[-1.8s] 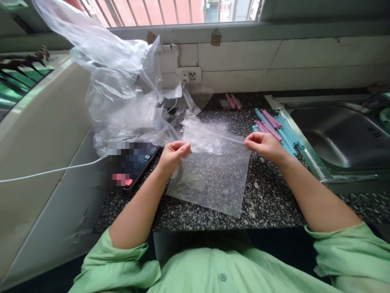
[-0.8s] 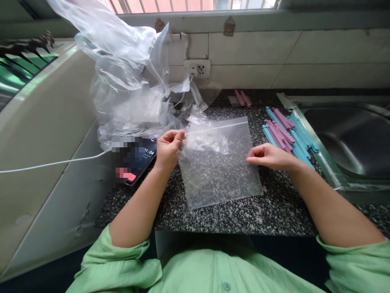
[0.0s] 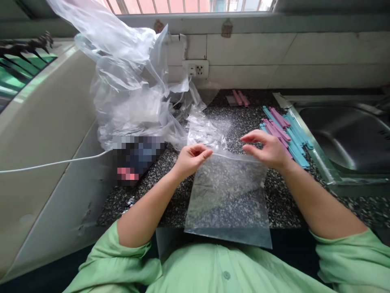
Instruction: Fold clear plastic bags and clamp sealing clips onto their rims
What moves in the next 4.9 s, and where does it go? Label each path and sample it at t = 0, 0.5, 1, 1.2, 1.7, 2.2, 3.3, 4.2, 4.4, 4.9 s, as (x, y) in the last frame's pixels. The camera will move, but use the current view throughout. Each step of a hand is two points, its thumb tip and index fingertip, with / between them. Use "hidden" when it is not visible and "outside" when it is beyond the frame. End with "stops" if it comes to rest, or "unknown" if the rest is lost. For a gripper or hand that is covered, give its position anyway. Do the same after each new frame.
clear plastic zip bag: (229, 195) (228, 202) (228, 199) (228, 200) (230, 203) (230, 203) (228, 200) (217, 196) (217, 197) (216, 200)
left hand: (215, 151)/(208, 157) (216, 158)/(214, 161) (217, 156)/(212, 159) (216, 157)/(212, 159) (221, 162)/(215, 164) (222, 163)/(215, 165) (215, 161)/(216, 164) (210, 156)/(209, 160) (209, 157)/(209, 160) (211, 159)/(211, 163)
right hand: (242, 146)/(241, 143) (229, 162)/(229, 164) (232, 162)/(233, 166) (232, 162)/(233, 166) (230, 164)/(231, 167) (230, 163)/(230, 166) (232, 163)/(234, 163) (241, 156)/(241, 159) (241, 155)/(242, 158) (238, 159)/(239, 161)

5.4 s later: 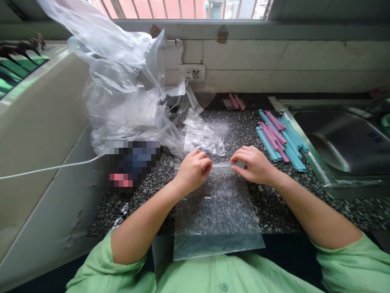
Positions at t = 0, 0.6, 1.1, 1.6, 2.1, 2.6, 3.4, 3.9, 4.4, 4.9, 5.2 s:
clear plastic zip bag: (216, 208) (224, 207) (228, 198) (235, 200) (239, 197) (240, 199) (238, 202) (234, 201) (235, 201) (231, 200) (230, 201)
left hand: (211, 165)/(210, 170) (213, 165)/(212, 168) (207, 161)/(206, 164) (211, 163)/(209, 166) (208, 161)/(207, 164) (209, 162)/(209, 165) (213, 164)/(211, 165) (211, 162)/(212, 166) (214, 163)/(212, 164) (216, 165)/(213, 162) (215, 163)/(213, 167)
right hand: (231, 165)/(232, 166) (229, 163)/(230, 164) (233, 160)/(234, 161) (233, 160)/(236, 163) (239, 158)/(241, 161) (236, 161)/(238, 165) (231, 162)/(232, 166) (230, 163)/(231, 166) (231, 161)/(231, 166) (228, 162)/(228, 166) (226, 163)/(226, 167)

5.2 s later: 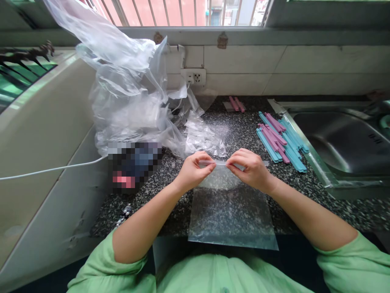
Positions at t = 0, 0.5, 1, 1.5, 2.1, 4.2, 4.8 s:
clear plastic zip bag: (232, 202) (230, 198) (232, 202) (228, 200) (218, 150) (213, 161) (205, 167)
left hand: (217, 164)/(215, 168) (211, 163)/(210, 161) (209, 163)/(210, 165) (209, 163)/(210, 160) (184, 142)/(185, 144) unknown
right hand: (227, 164)/(228, 168) (235, 160)/(236, 163) (229, 163)/(231, 165) (233, 160)/(234, 164) (264, 138)/(259, 139) (253, 155)/(248, 156) (246, 151)/(238, 158)

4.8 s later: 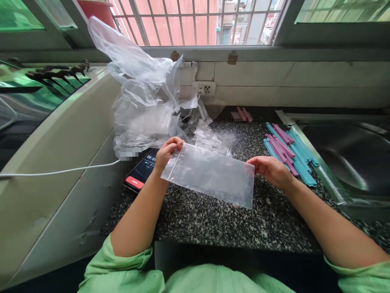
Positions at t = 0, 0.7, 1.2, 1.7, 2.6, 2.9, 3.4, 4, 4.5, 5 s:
clear plastic zip bag: (212, 174) (220, 200) (227, 205) (227, 206) (226, 217) (225, 208) (218, 203) (218, 192) (212, 193) (210, 199)
pink sealing clip: (276, 147) (276, 147) (276, 147) (276, 147) (276, 147) (276, 147) (276, 147) (276, 147) (283, 147) (270, 138)
left hand: (181, 148)/(180, 149) (199, 162)/(197, 165) (211, 168)/(205, 168) (211, 167)/(205, 172) (219, 174)/(216, 174) (220, 167)/(217, 169) (223, 171)/(220, 173) (221, 170)/(217, 173) (217, 165)/(214, 171) (217, 165)/(214, 171)
right hand: (253, 161)/(244, 168) (248, 203)/(247, 203) (237, 196)/(249, 198) (232, 195)/(238, 200) (234, 174)/(236, 179) (239, 169)/(241, 173) (241, 167)/(243, 171) (283, 149)/(284, 151) (279, 157)/(285, 162) (270, 151)/(273, 157)

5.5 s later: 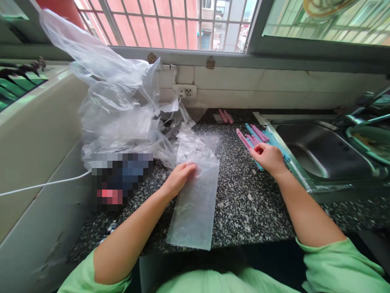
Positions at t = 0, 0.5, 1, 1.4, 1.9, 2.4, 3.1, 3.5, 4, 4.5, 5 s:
clear plastic zip bag: (194, 201) (195, 201) (195, 202) (196, 203) (196, 211) (191, 204) (198, 206) (200, 204) (197, 206) (194, 207) (194, 199)
pink sealing clip: (246, 142) (240, 149) stops
long blue sealing clip: (257, 162) (257, 162) (252, 147) (230, 154) (209, 172) (201, 165) (206, 170) (208, 168) (209, 168) (207, 166) (209, 162)
left hand: (198, 166)/(196, 173) (199, 166)/(196, 174) (199, 166)/(195, 174) (200, 167)/(197, 174) (203, 173)/(199, 176) (196, 161)/(192, 165) (206, 172)/(203, 172) (192, 158)/(202, 167) (194, 159)/(201, 173) (193, 157)/(200, 169) (187, 155)/(195, 165)
right hand: (249, 150)/(251, 155) (252, 155)/(256, 158) (253, 154)/(256, 156) (236, 161)/(238, 162) (220, 176)/(222, 175) (238, 156)/(237, 159) (222, 173)/(220, 170) (224, 172)/(222, 171) (224, 172)/(221, 171) (224, 170)/(221, 169) (233, 162)/(231, 159)

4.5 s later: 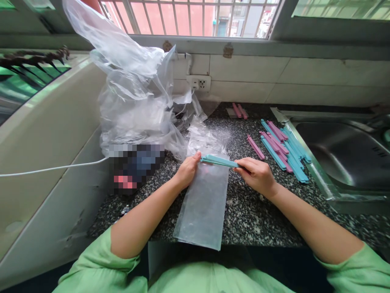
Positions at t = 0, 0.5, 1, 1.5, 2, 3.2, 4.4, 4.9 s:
clear plastic zip bag: (203, 202) (203, 194) (200, 195) (199, 193) (200, 193) (209, 195) (213, 196) (219, 199)
left hand: (205, 151)/(210, 164) (199, 148)/(206, 159) (195, 145)/(198, 154) (193, 145)/(196, 150) (195, 146)/(198, 152) (214, 165)/(214, 168) (216, 166)/(211, 167) (222, 171)/(216, 174)
right hand: (236, 168)/(233, 166) (246, 160)/(244, 157) (249, 157)/(252, 153) (245, 162)/(249, 157) (238, 166)/(239, 163) (241, 166)/(241, 163) (240, 169)/(238, 164) (237, 166)/(238, 164)

